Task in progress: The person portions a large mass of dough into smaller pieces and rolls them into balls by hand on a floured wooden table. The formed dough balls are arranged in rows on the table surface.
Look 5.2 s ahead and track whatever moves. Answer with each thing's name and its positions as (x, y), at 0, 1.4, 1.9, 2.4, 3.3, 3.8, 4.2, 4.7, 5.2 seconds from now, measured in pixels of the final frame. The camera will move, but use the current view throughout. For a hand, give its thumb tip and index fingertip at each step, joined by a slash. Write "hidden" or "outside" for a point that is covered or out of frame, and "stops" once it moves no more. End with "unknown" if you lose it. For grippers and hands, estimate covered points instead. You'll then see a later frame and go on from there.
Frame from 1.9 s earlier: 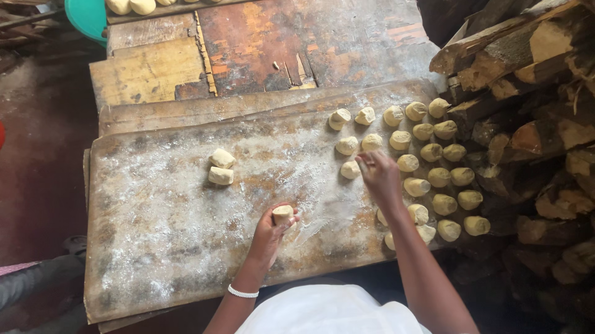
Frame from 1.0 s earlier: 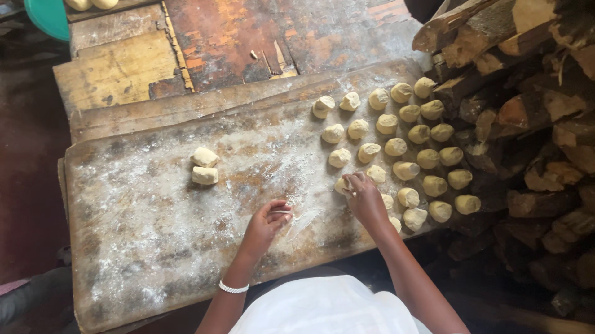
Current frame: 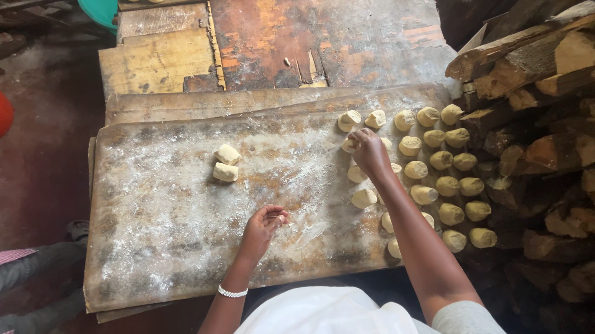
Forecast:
pale dough piece: (225, 172) (225, 172) (225, 172) (225, 172) (224, 170) (249, 185) (315, 228) (359, 222) (357, 221)
left hand: (283, 217)/(283, 211) (356, 173)/(361, 160) (353, 181)/(362, 170) (360, 180)/(368, 172) (259, 171)/(255, 157) (255, 186)/(253, 180) (295, 236)/(289, 209) (295, 228)/(300, 219) (237, 164)/(224, 144)
right hand: (360, 147)/(350, 137) (366, 215)/(358, 188) (363, 209)/(361, 184) (362, 204)/(365, 186) (358, 200)/(362, 186) (335, 213)/(339, 197) (316, 238)/(322, 223) (358, 228)/(360, 215) (361, 232)/(357, 216)

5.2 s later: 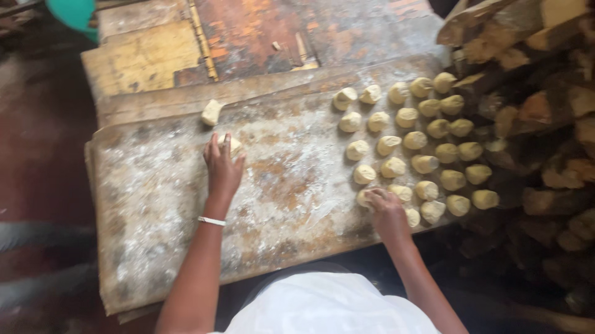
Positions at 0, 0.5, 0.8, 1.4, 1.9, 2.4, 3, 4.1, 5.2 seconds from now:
pale dough piece: (228, 145) (308, 207) (353, 230) (363, 221) (381, 224) (381, 223) (375, 221) stops
pale dough piece: (212, 112) (212, 112) (212, 112) (212, 112) (212, 112) (212, 112) (219, 107) (319, 99) (317, 101)
left hand: (243, 154)/(228, 136) (310, 212)/(311, 197) (332, 232)/(329, 210) (358, 229)/(360, 213) (374, 230)/(377, 220) (371, 228)/(375, 223) (225, 117)/(215, 101) (298, 161)/(300, 161) (315, 101)/(314, 95)
right hand: (372, 208)/(366, 193) (339, 237)/(340, 212) (363, 238)/(365, 224) (364, 233)/(375, 221) (374, 233)/(384, 213) (380, 232)/(386, 217) (377, 225)/(382, 211) (319, 103)/(316, 95) (324, 100)/(316, 97)

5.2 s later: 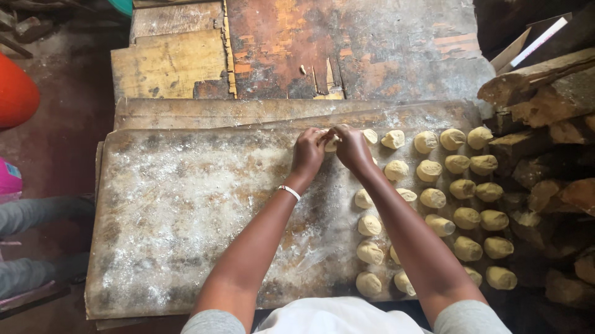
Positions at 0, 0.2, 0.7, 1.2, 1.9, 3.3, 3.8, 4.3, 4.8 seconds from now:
left hand: (326, 140)/(325, 133) (311, 141)/(310, 133) (261, 224)/(264, 218) (258, 231)/(262, 226) (353, 234)/(351, 228) (319, 250)/(318, 245) (313, 262)/(313, 257) (315, 268)/(315, 263) (322, 272)/(319, 266)
right hand: (337, 138)/(328, 134) (353, 141)/(347, 127) (399, 169)/(398, 163) (423, 263)/(424, 249) (435, 208)/(426, 199) (369, 127)/(366, 131) (369, 127)/(365, 133) (364, 127)/(360, 125) (360, 128)/(357, 119)

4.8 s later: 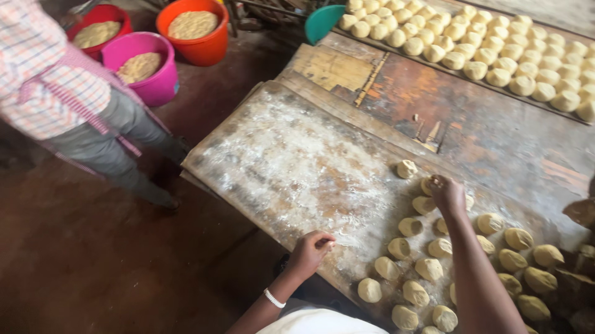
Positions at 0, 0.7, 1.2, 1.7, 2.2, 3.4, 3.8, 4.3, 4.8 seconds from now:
pale dough piece: hidden hidden hidden hidden hidden hidden (366, 145) (364, 149) (391, 183)
left hand: (333, 244)/(333, 240) (353, 227)/(356, 227) (284, 182)/(286, 181) (271, 170)/(279, 171) (267, 173)/(275, 167) (260, 157)/(268, 164) (272, 148)/(275, 154) (337, 155)/(351, 143) (303, 160)/(321, 164)
right hand: (430, 179)/(432, 173) (426, 227)/(423, 215) (364, 227)/(367, 211) (305, 230)/(315, 216) (312, 220)/(320, 223) (324, 208)/(332, 212) (364, 166)/(373, 167) (369, 161)/(377, 144) (385, 188)/(398, 181)

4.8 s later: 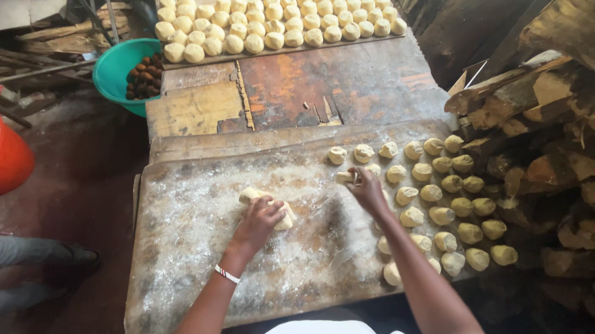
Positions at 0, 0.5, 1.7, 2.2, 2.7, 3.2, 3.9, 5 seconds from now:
pale dough piece: (285, 215) (287, 216) (279, 225) (356, 199) (351, 200) stops
pale dough piece: hidden (279, 229) (270, 239) (275, 234) (277, 234) (269, 240) (326, 237) (353, 232)
pale dough piece: (260, 196) (260, 202) (255, 207) (259, 208) stops
pale dough lump: (248, 196) (247, 202) (239, 210) stops
left hand: (266, 218)/(285, 209) (281, 236)/(282, 223) (271, 243)/(267, 228) (281, 239)/(279, 227) (275, 240)/(272, 229) (271, 236)/(235, 224) (257, 233)/(244, 228) (261, 228)/(239, 219)
right hand: (343, 184)/(347, 171) (346, 179)/(343, 170) (282, 234)/(277, 217) (357, 207)/(356, 192) (356, 201)/(347, 196) (332, 214)/(331, 199) (327, 248)/(329, 229) (360, 238)/(351, 220)

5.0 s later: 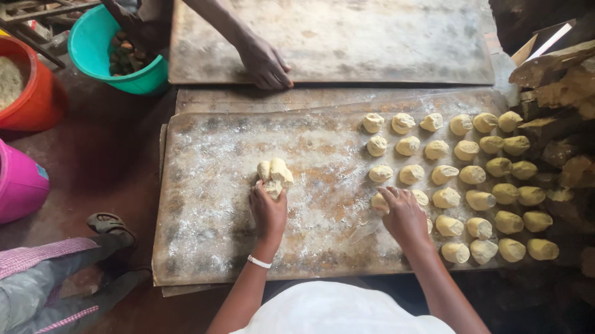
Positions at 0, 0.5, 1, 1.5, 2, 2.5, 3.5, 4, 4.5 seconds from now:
pale dough piece: (281, 172) (293, 197) (286, 204) (294, 213) (347, 226) (389, 231) stops
pale dough piece: (271, 188) (278, 217) (263, 230) (274, 218) (269, 221) (287, 221) (307, 235) (332, 273) (386, 255)
pale dough lump: (264, 171) (276, 196) (272, 212) (281, 214) (293, 217) stops
left hand: (284, 188)/(261, 178) (270, 217)/(279, 206) (254, 227)/(263, 220) (263, 219)/(278, 205) (277, 219)/(278, 209) (291, 219)/(297, 207) (312, 234)/(318, 215) (332, 270)/(338, 234) (366, 256)/(370, 248)
right hand: (388, 208)/(380, 188) (302, 216)/(306, 192) (296, 218)/(296, 193) (284, 236)/(283, 199) (342, 235)/(343, 217) (386, 238)/(388, 222) (386, 233)/(393, 214) (335, 283)/(331, 261) (382, 269)/(388, 246)

